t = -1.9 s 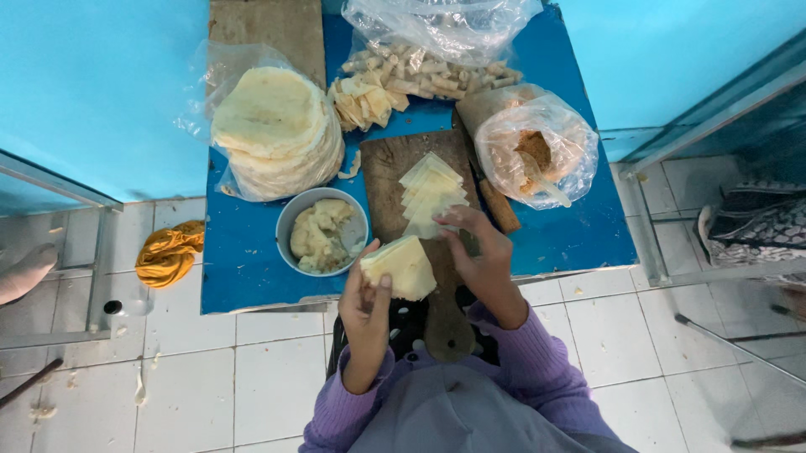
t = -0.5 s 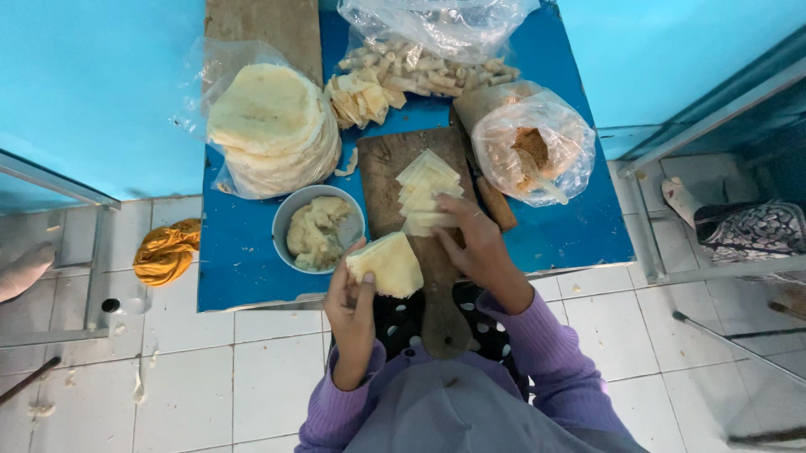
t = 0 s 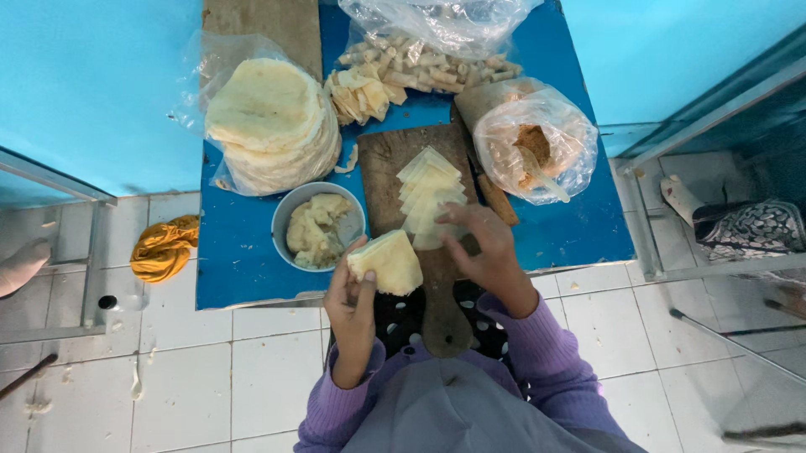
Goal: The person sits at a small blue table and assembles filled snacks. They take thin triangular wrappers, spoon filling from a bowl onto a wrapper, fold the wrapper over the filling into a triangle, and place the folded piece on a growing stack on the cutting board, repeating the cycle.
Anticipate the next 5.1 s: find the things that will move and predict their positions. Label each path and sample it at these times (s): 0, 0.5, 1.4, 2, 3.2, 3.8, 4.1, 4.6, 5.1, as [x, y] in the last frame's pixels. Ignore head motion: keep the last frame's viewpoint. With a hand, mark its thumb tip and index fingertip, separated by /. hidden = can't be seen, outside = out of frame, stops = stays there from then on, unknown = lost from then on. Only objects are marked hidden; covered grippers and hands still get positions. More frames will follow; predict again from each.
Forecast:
stack of cut pale wrappers: [388, 263] [394, 263] [397, 256] [387, 260] [402, 255] [407, 264] [411, 272] [384, 270] [382, 269]
thin triangular wrapper: [427, 228] [431, 222] [443, 218] hidden hidden hidden hidden hidden hidden
thin triangular wrapper: hidden hidden [414, 240] [439, 219] [444, 225] hidden hidden hidden hidden
thin triangular wrapper: hidden hidden hidden hidden hidden [422, 249] [429, 252] [431, 226] [435, 236]
left hand: [372, 271]/[361, 240] [378, 273]/[367, 239] [393, 274]/[375, 235] [375, 269]/[358, 240] [397, 277]/[380, 238] [421, 281]/[393, 239] [408, 277]/[390, 237] [379, 279]/[356, 241] [377, 277]/[355, 241]
right hand: [441, 232]/[448, 205] [436, 202]/[435, 167] [414, 268]/[416, 246] [475, 198]/[485, 187] [410, 282]/[416, 261] [430, 273]/[440, 233] [441, 257]/[452, 224] [459, 218]/[460, 201] [454, 252]/[443, 242]

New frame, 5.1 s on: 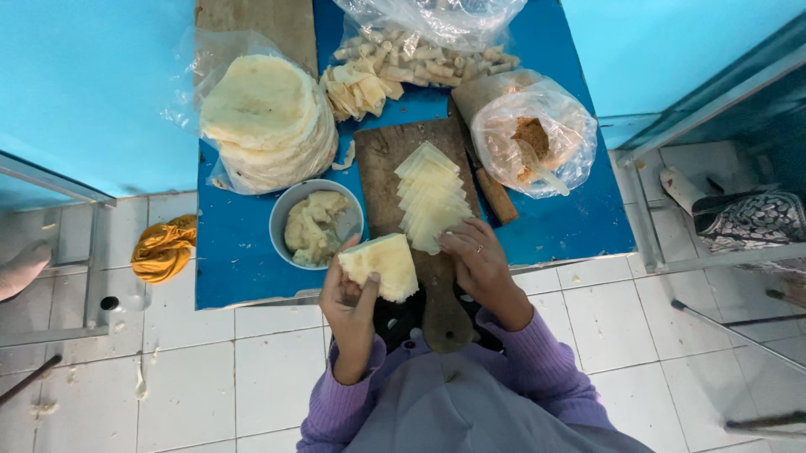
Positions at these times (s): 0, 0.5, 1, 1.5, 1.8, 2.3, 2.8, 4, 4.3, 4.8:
stack of cut pale wrappers: [382, 266] [403, 261] [400, 266] [392, 265] [392, 265] [398, 265] [413, 262] [428, 265] [425, 274] [417, 275]
thin triangular wrapper: hidden [417, 245] [443, 242] [434, 232] [440, 229] [442, 232] [449, 229] hidden hidden hidden
left hand: [377, 274]/[354, 238] [398, 277]/[382, 239] [384, 276]/[370, 242] [376, 275]/[364, 241] [377, 275]/[363, 240] [381, 279]/[369, 240] [409, 282]/[396, 243] [428, 285]/[412, 246] [417, 276]/[408, 242] [396, 275]/[391, 245]
right hand: [454, 247]/[442, 237] [409, 290]/[423, 257] [467, 240]/[477, 206] [445, 242]/[458, 227] [445, 249]/[454, 242] [448, 252]/[454, 244] [425, 290]/[443, 266] [432, 281]/[445, 235] [446, 265]/[466, 224] [464, 264]/[483, 214]

